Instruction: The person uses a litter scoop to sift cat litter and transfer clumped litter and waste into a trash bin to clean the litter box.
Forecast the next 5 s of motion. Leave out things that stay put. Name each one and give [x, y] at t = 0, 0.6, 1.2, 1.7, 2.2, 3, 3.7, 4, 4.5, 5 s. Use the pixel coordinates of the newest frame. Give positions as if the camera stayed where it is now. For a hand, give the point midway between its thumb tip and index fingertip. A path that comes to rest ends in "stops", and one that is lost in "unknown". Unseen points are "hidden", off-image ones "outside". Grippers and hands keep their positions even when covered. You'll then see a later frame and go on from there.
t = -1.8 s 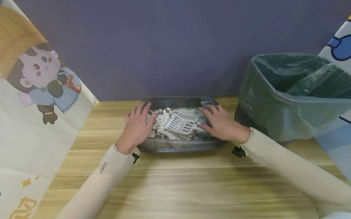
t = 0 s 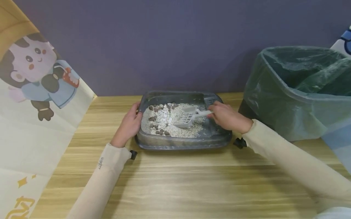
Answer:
white slotted litter scoop: [190, 117] [181, 115] [180, 109] [179, 103] [177, 100] [182, 101] [184, 103] [184, 104] [181, 108] [182, 108]
right hand: [209, 114] [200, 116] [205, 114] [207, 111] [208, 111] [211, 109] [212, 110] [212, 111] [211, 114] [211, 113]

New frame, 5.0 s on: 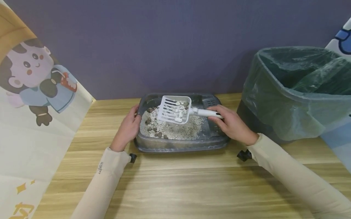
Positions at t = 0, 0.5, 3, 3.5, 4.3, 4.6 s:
white slotted litter scoop: [181, 110] [183, 103] hidden hidden [204, 108] [194, 123]
right hand: [210, 114] [216, 108] unknown

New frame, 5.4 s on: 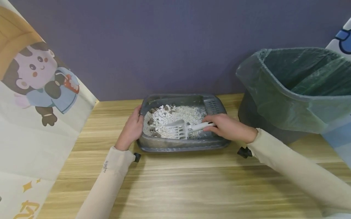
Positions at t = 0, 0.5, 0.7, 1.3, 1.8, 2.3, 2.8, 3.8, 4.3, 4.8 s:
white slotted litter scoop: [182, 129] [167, 130] [167, 129] [173, 119] [179, 108] [180, 102] [181, 106] [187, 103] [186, 102] [185, 106]
right hand: [203, 129] [191, 134] [190, 134] [201, 125] [208, 118] [211, 114] [213, 113] [217, 108] [218, 107] [216, 111]

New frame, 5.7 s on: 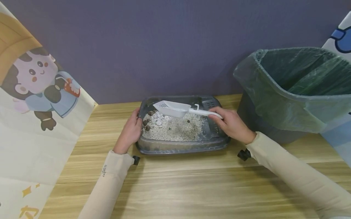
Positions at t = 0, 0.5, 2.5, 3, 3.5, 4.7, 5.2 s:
white slotted litter scoop: [179, 109] [179, 103] hidden hidden [258, 51] [189, 114] [186, 113]

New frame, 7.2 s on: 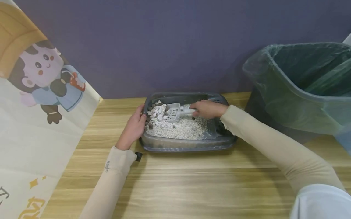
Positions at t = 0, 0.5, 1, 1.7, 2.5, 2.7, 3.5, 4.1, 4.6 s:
white slotted litter scoop: [173, 113] [173, 111] [177, 107] [182, 100] [183, 101] [182, 99] [184, 97] [184, 100] [186, 102]
right hand: [192, 112] [195, 110] [202, 110] [210, 107] [213, 108] [214, 107] [215, 109] stops

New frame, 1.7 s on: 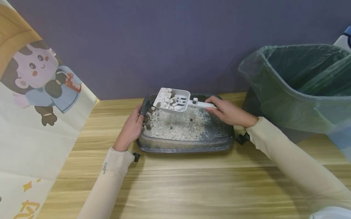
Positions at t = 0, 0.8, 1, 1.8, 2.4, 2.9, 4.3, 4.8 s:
white slotted litter scoop: [178, 101] [179, 102] [179, 100] [180, 98] [181, 100] [183, 103] [183, 107] [187, 104]
right hand: [207, 108] [210, 109] [210, 107] [211, 109] [212, 111] [213, 111] [214, 112] [217, 110]

